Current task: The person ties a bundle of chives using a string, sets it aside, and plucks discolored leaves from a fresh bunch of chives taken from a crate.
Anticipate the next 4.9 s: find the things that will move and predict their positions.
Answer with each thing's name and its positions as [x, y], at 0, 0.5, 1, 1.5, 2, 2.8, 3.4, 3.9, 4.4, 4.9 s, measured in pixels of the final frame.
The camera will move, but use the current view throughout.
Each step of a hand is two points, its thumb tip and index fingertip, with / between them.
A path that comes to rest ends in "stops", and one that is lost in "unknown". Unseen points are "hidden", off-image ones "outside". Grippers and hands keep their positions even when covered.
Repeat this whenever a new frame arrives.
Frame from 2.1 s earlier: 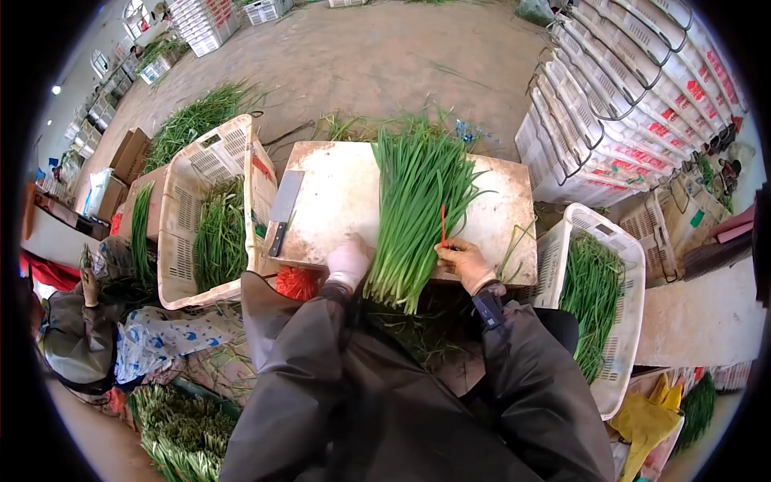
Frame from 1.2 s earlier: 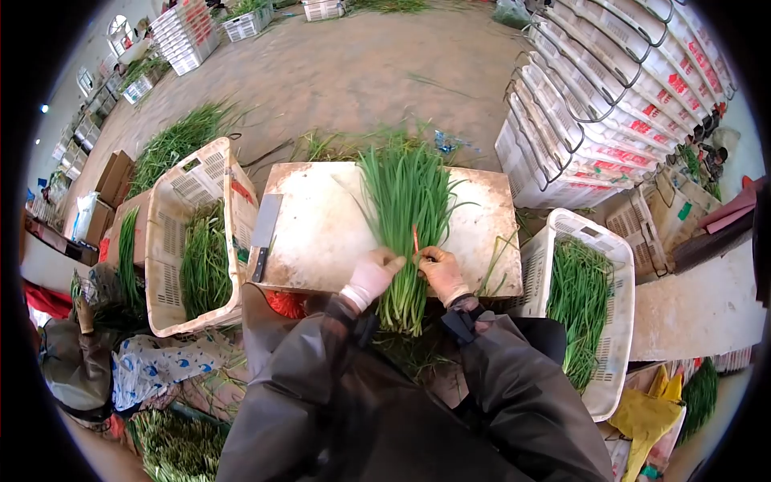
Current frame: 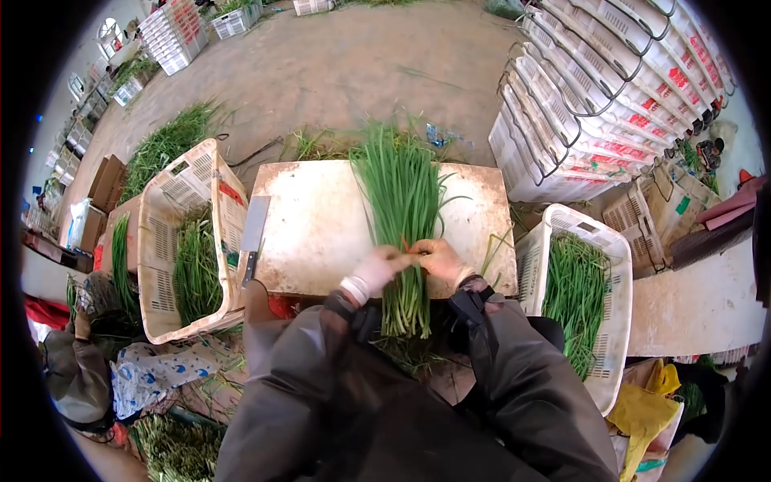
red string: [407, 251] [401, 263] [408, 267] [401, 263] [402, 262] [408, 264] [413, 265] [425, 268] [429, 268] [432, 268]
left hand: [409, 258]/[401, 264] [394, 243]/[394, 251] [392, 242]/[392, 250] [392, 243]/[392, 249] [387, 243]/[394, 249] [410, 253]/[404, 252] [397, 251]/[396, 239] [406, 288]/[410, 262] [415, 272]/[419, 257] [421, 279]/[424, 259]
right hand: [408, 257]/[410, 257] [407, 272]/[409, 270] [411, 276]/[411, 274] [410, 272]/[410, 271] [404, 268]/[407, 267] [405, 265]/[405, 257] [422, 263]/[422, 264] [451, 264]/[453, 266] [446, 265]/[446, 266] [448, 261]/[446, 261]

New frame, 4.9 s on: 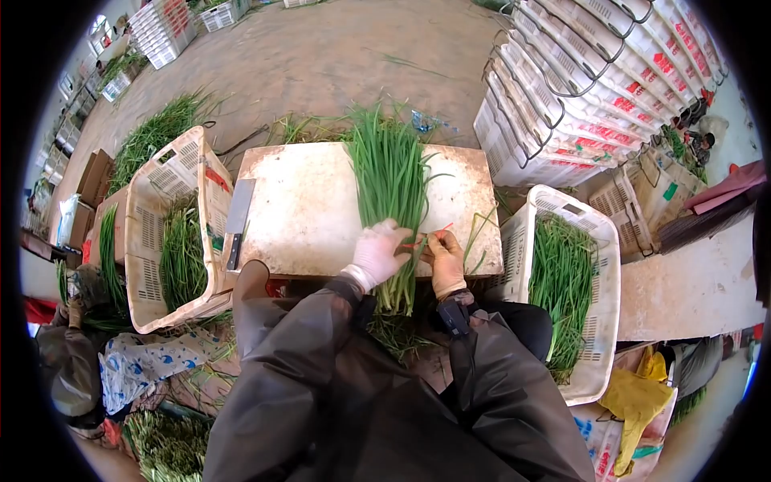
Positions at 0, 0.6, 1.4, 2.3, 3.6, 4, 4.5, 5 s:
red string: [416, 245] [419, 241] [401, 250] stops
left hand: [404, 254]/[407, 234] [405, 255]/[416, 223] [372, 256]/[355, 245] [396, 265]/[358, 222] [380, 279]/[360, 228] [380, 280]/[359, 230] [379, 267]/[361, 229] [377, 265]/[363, 229]
right hand: [431, 236]/[429, 236] [434, 229]/[434, 230] [427, 247]/[423, 250] [403, 277]/[407, 275] [397, 295]/[396, 289] [384, 286]/[387, 290] [389, 288]/[394, 289] [391, 305]/[401, 307]

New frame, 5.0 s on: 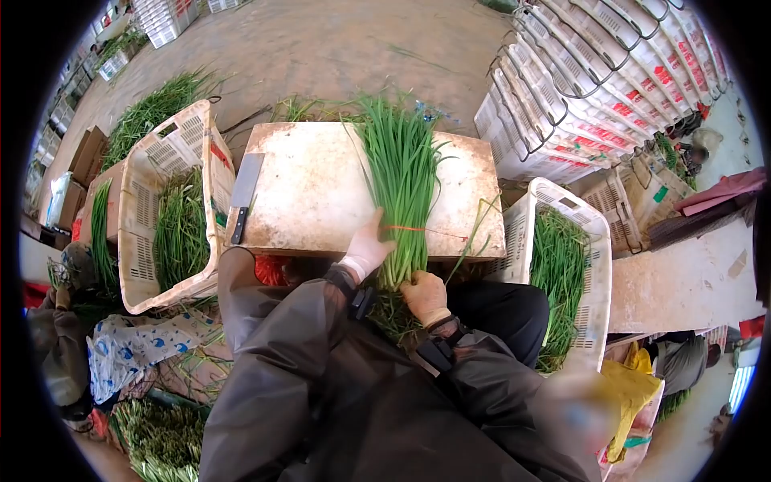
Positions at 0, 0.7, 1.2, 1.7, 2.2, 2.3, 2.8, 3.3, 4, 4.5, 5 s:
right hand: [403, 281]/[412, 284] [406, 287]/[416, 287] [406, 262]/[418, 264] [409, 268]/[403, 263] [402, 268]/[412, 272] [401, 267]/[411, 272] [403, 265]/[407, 264] [404, 264]/[413, 268] [403, 280]/[414, 281] [413, 285]/[419, 288] [401, 259]/[406, 257]

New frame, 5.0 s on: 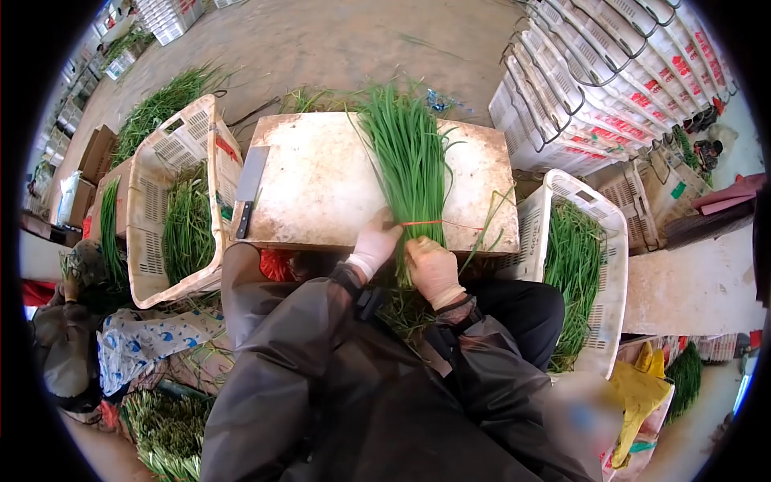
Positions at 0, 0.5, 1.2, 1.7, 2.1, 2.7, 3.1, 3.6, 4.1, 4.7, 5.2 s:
left hand: [396, 227]/[385, 205] [397, 226]/[388, 206] [396, 227]/[389, 211] [395, 228]/[388, 212] [408, 242]/[394, 224] [395, 231]/[393, 218] [401, 226]/[402, 217] [407, 225]/[400, 225] [408, 221]/[405, 215] [404, 237]/[398, 211] [407, 213]/[406, 219]
right hand: [408, 255]/[413, 253] [411, 261]/[420, 258] [417, 264]/[422, 257] [421, 233]/[428, 235] [438, 292]/[438, 286] [443, 229]/[445, 220] [440, 222]/[443, 214] [438, 221]/[442, 215] [449, 226]/[447, 217] [441, 216]/[442, 212] [426, 232]/[425, 212]

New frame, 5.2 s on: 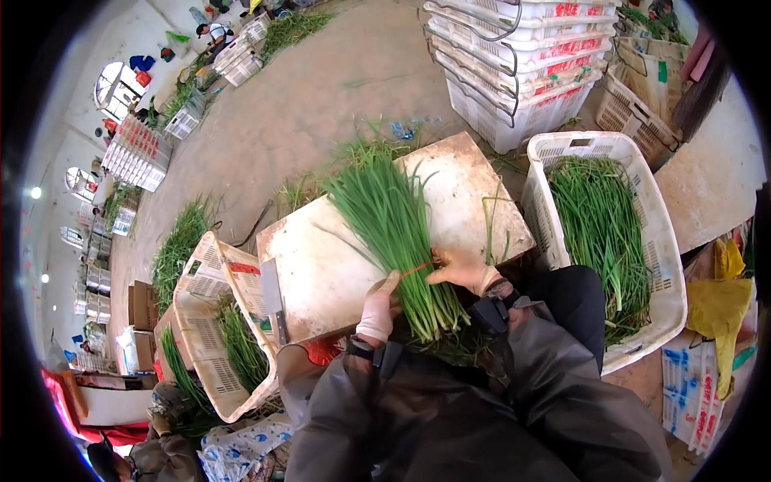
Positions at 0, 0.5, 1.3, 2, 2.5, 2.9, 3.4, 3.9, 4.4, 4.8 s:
bunch of green chives: [394, 237] [385, 256] [352, 219] [358, 218] [359, 239] [366, 267] [361, 271] [369, 270] [377, 257] [380, 266]
red string: [418, 268] [419, 284] hidden hidden [398, 267] [403, 286] [403, 294] [408, 283] [416, 262] [424, 260]
left hand: [396, 274]/[403, 276] [407, 293]/[409, 281] [413, 281]/[402, 259] [410, 272]/[402, 255] [400, 273]/[395, 250] [378, 271]/[388, 260] [380, 271]/[389, 262] [382, 270]/[392, 262] [385, 265]/[411, 274] [408, 290]/[396, 247]
right hand: [426, 279]/[422, 258] [408, 313]/[401, 283] [397, 283]/[396, 230] [400, 281]/[397, 241] [403, 290]/[395, 228] [412, 261]/[415, 248] [408, 273]/[408, 263] [406, 256]/[408, 256] [415, 244]/[413, 239] [417, 285]/[418, 279]

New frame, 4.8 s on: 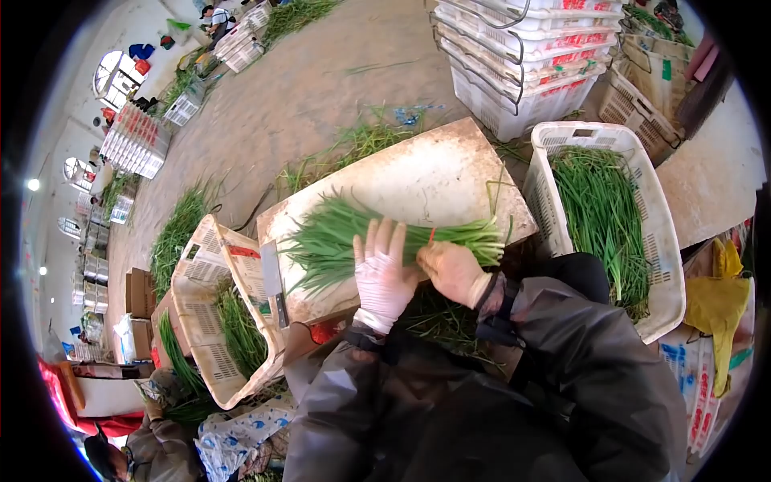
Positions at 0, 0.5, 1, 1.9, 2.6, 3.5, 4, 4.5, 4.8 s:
bunch of green chives: [385, 243] [394, 263] [393, 262] [398, 264] [397, 264] [400, 269] [401, 271] [399, 264] [399, 263]
red string: [431, 237] [434, 268] hidden hidden hidden [390, 328] [394, 333] [391, 338] [395, 341]
left hand: [413, 269]/[402, 225] [426, 267]/[434, 238] [432, 257]/[433, 231] [437, 258]/[437, 245] [440, 262]/[439, 244] [424, 281]/[410, 245] [421, 283]/[405, 244] [423, 277]/[402, 238] [417, 272]/[401, 236]
right hand: [423, 265]/[423, 259] [423, 302]/[429, 303] [422, 269]/[423, 264] [422, 279]/[421, 283] [411, 303]/[421, 306] [484, 237]/[483, 223] [467, 249]/[468, 235] [493, 221]/[489, 213] [487, 231]/[485, 220]

